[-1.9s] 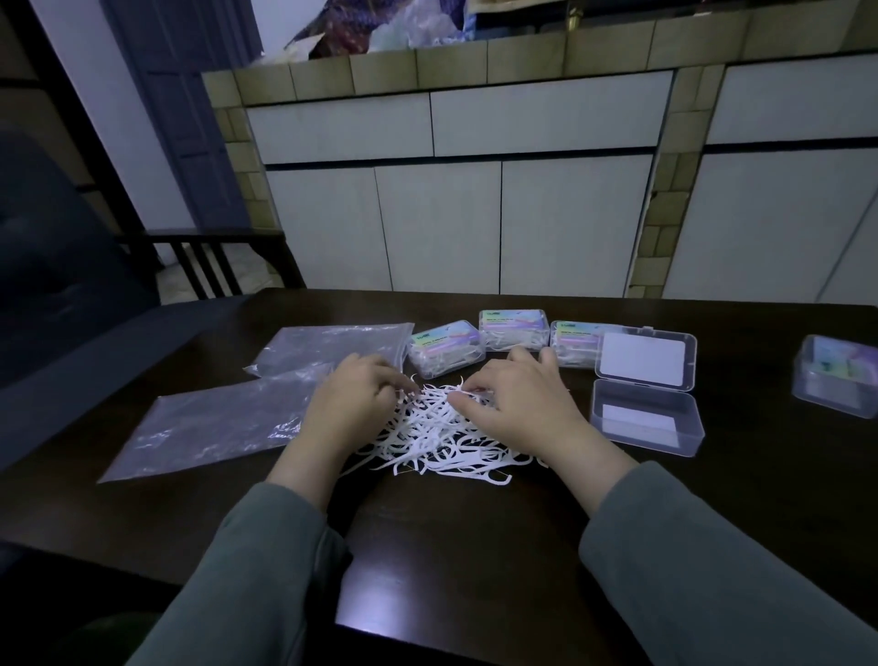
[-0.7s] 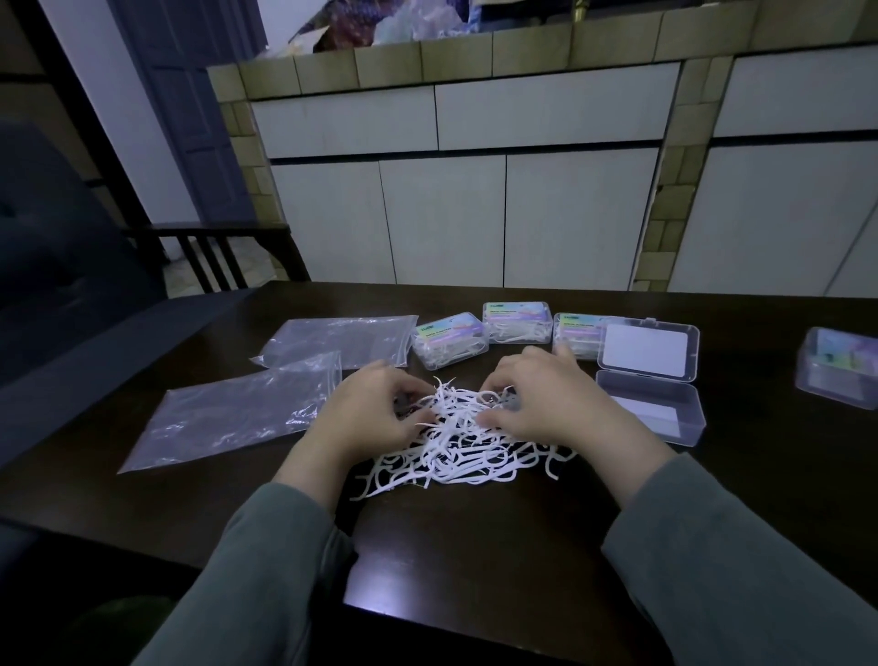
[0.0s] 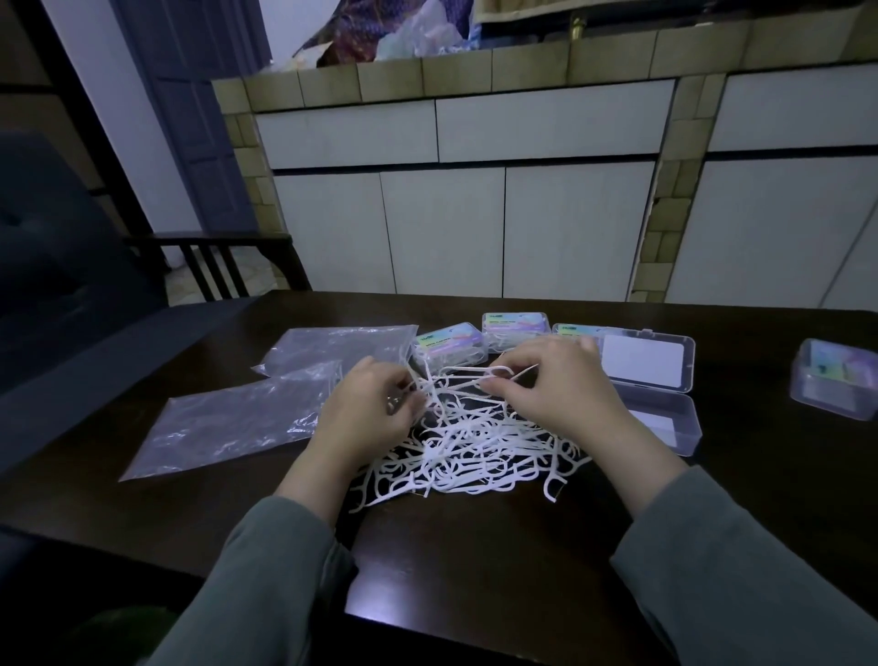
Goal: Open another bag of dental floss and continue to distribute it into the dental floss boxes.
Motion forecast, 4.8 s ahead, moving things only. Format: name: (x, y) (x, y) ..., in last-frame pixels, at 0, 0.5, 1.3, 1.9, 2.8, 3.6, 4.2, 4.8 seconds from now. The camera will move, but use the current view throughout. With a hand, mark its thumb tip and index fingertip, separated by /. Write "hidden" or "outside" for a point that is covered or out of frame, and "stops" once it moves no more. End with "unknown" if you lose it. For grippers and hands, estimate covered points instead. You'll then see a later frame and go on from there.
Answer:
bunch of white floss picks: (423, 387) (419, 364) (518, 322) (577, 326) (599, 337) (636, 408) (654, 423) (627, 420)
bunch of white floss picks: (491, 373) (506, 342) (604, 321) (645, 383) (646, 422) hidden hidden hidden
left hand: (423, 390)/(410, 399) (414, 367)/(415, 373) (509, 321)/(515, 325) (571, 324)/(574, 332) (595, 336)/(595, 344) (683, 404)/(673, 403) (662, 400)/(646, 411) (613, 403)/(602, 405)
right hand: (476, 366)/(483, 361) (496, 337)/(498, 338) (587, 320)/(588, 321) (634, 374)/(638, 366) (649, 422)/(664, 371) (651, 444)/(654, 380) stops

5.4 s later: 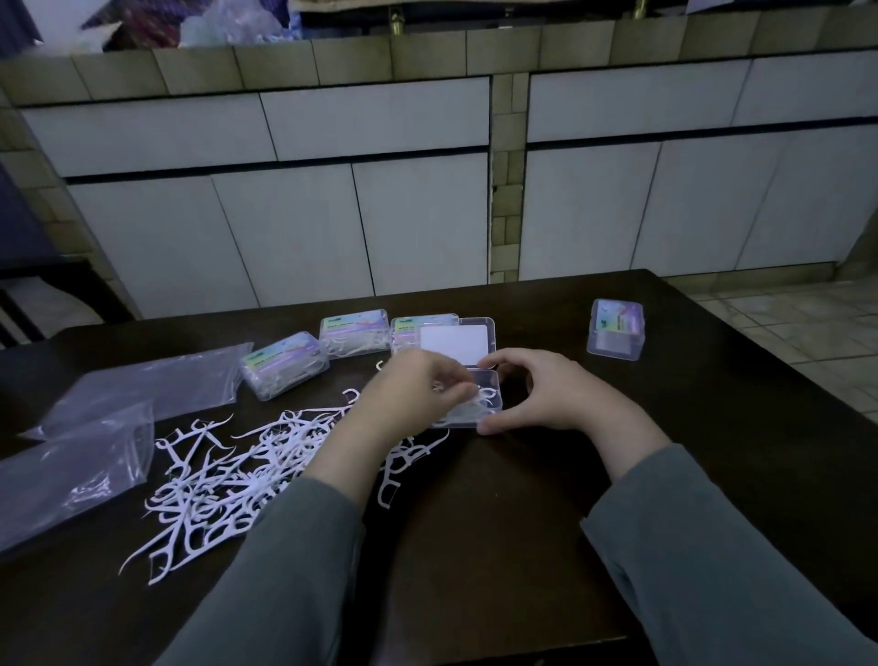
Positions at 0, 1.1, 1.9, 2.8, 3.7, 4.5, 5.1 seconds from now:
pile of white floss picks: (261, 467) (261, 467) (247, 501) (241, 475) stops
bunch of white floss picks: hidden hidden hidden (343, 420) (346, 372) (394, 287) (415, 317)
bunch of white floss picks: hidden hidden hidden (387, 421) (416, 343) (468, 350) (462, 382)
left hand: (477, 383)/(477, 380) (361, 417)/(350, 385) (373, 443)/(377, 392) (357, 432)/(357, 388) (349, 376)/(346, 380) (392, 291)/(401, 301) (415, 316)/(419, 324)
right hand: (474, 420)/(475, 358) (395, 404)/(389, 376) (391, 478)/(381, 394) (373, 422)/(377, 405) (405, 343)/(404, 347) (460, 348)/(464, 339) (462, 386)/(485, 346)

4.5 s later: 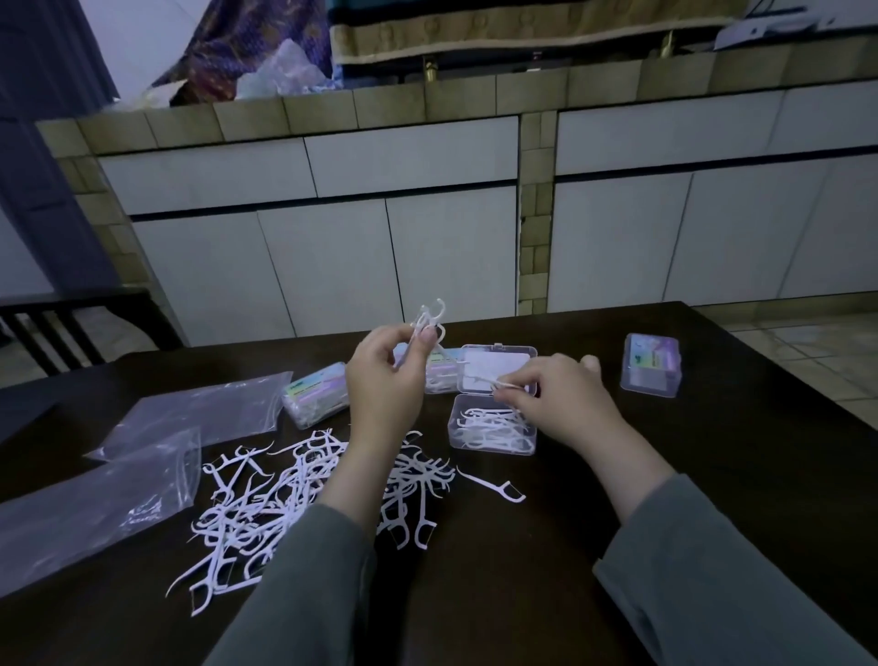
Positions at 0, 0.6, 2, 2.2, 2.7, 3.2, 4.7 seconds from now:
bunch of white floss picks: (428, 323) (447, 351) (502, 429) (490, 425) (486, 426) (503, 426) hidden
bunch of white floss picks: (499, 384) (494, 416) hidden hidden hidden hidden hidden
left hand: (428, 328)/(435, 337) (449, 352)/(452, 359) (519, 443)/(525, 437) (490, 399)/(494, 400) (478, 409)/(479, 402) (503, 421)/(494, 409) (461, 398)/(467, 397)
right hand: (492, 382)/(496, 373) (495, 422)/(516, 381) (504, 450)/(505, 390) (505, 450)/(506, 389) (506, 449)/(508, 387) (506, 447)/(507, 387) (474, 433)/(479, 379)

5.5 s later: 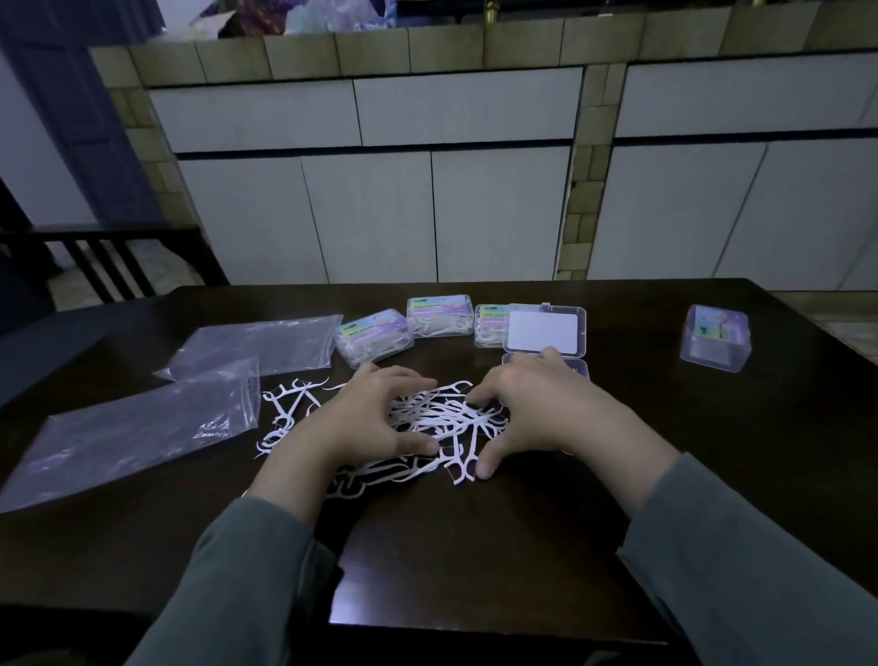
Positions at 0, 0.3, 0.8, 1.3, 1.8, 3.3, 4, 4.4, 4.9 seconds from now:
pile of white floss picks: (412, 428) (357, 432) stops
bunch of white floss picks: hidden (417, 413) (412, 393) (426, 361) (499, 301) (557, 380) (567, 377) (567, 377) (539, 378)
bunch of white floss picks: hidden (460, 413) (470, 387) (492, 347) (551, 360) hidden hidden hidden hidden
left hand: (442, 444)/(440, 376) (428, 423)/(433, 392) (429, 399)/(416, 395) (428, 369)/(422, 382) (495, 313)/(491, 337) (537, 376)/(545, 369) (586, 345)/(604, 342) (561, 312)/(571, 302) (522, 353)/(526, 348)
right hand: (460, 463)/(464, 398) (455, 413)/(455, 396) (468, 375)/(469, 371) (492, 347)/(492, 348) (545, 346)/(550, 339) (553, 402)/(561, 344) (555, 409)/(559, 346) (551, 406)/(554, 349) (549, 404)/(559, 346)

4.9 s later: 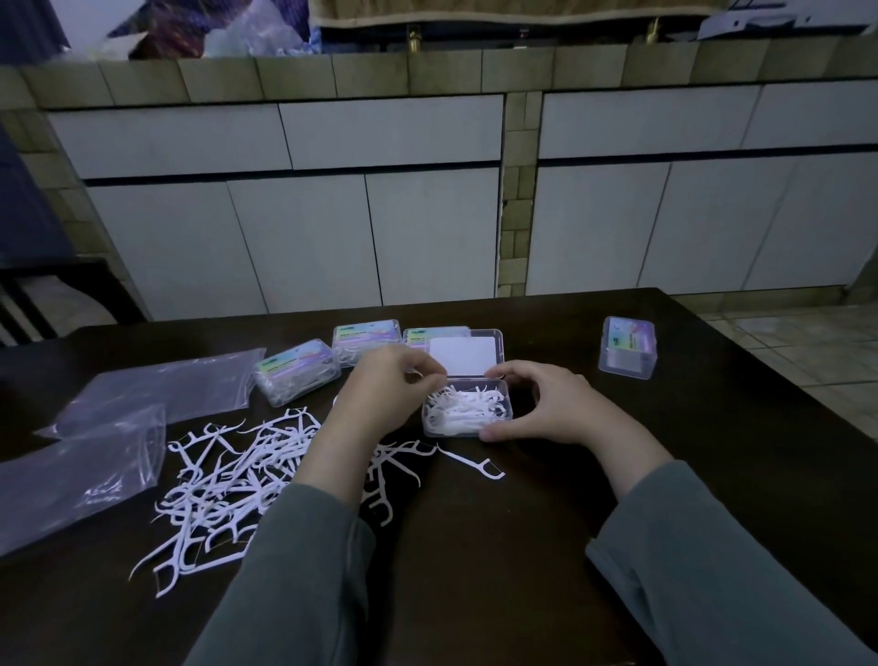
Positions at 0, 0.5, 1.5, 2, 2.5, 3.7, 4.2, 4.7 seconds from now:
bunch of white floss picks: (460, 402) (453, 402) (487, 400) (468, 405) (468, 405) (468, 404) (475, 405) hidden
left hand: (445, 378)/(449, 372) (425, 362)/(424, 363) (487, 382)/(482, 380) (461, 335)/(466, 323) (444, 366)/(453, 341) (453, 400)/(457, 393) (466, 399)/(468, 393) (376, 402)/(380, 402)
right hand: (473, 428)/(483, 367) (473, 425)/(485, 359) (475, 425)/(483, 360) (473, 425)/(483, 359) (476, 427)/(484, 360) (475, 430)/(484, 363) (477, 430)/(484, 362) (396, 445)/(399, 397)

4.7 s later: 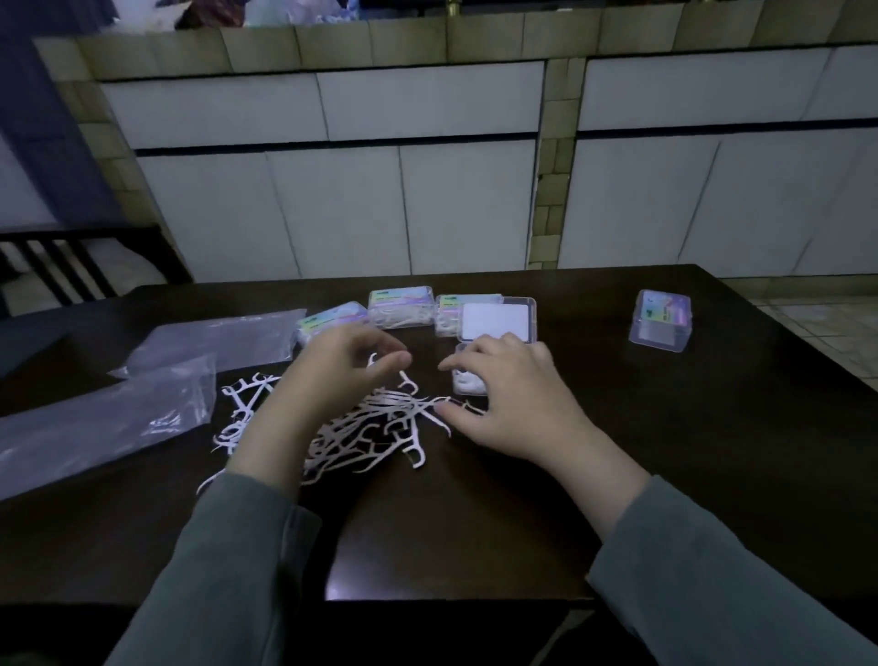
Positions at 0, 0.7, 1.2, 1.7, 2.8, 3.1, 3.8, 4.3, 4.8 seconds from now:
pile of white floss picks: (350, 433) (283, 429) (274, 432) (303, 430) (319, 417) stops
bunch of white floss picks: hidden hidden hidden (311, 411) (300, 354) (317, 331) (457, 276) (457, 295) (459, 308)
bunch of white floss picks: hidden hidden hidden (365, 399) (383, 337) (395, 319) (493, 321) (510, 341) (501, 353)
left hand: (412, 356)/(416, 356) (243, 390)/(242, 396) (242, 393)/(250, 398) (319, 407)/(306, 400) (297, 362)/(299, 371) (313, 344)/(317, 354) (453, 283)/(457, 289) (453, 303)/(453, 315) (459, 313)/(461, 321)
right hand: (430, 396)/(433, 354) (335, 374)/(385, 367) (304, 399)/(349, 371) (349, 400)/(366, 378) (375, 328)/(379, 337) (392, 297)/(389, 297) (491, 308)/(492, 310) (513, 326)/(517, 328) (496, 355)/(498, 348)

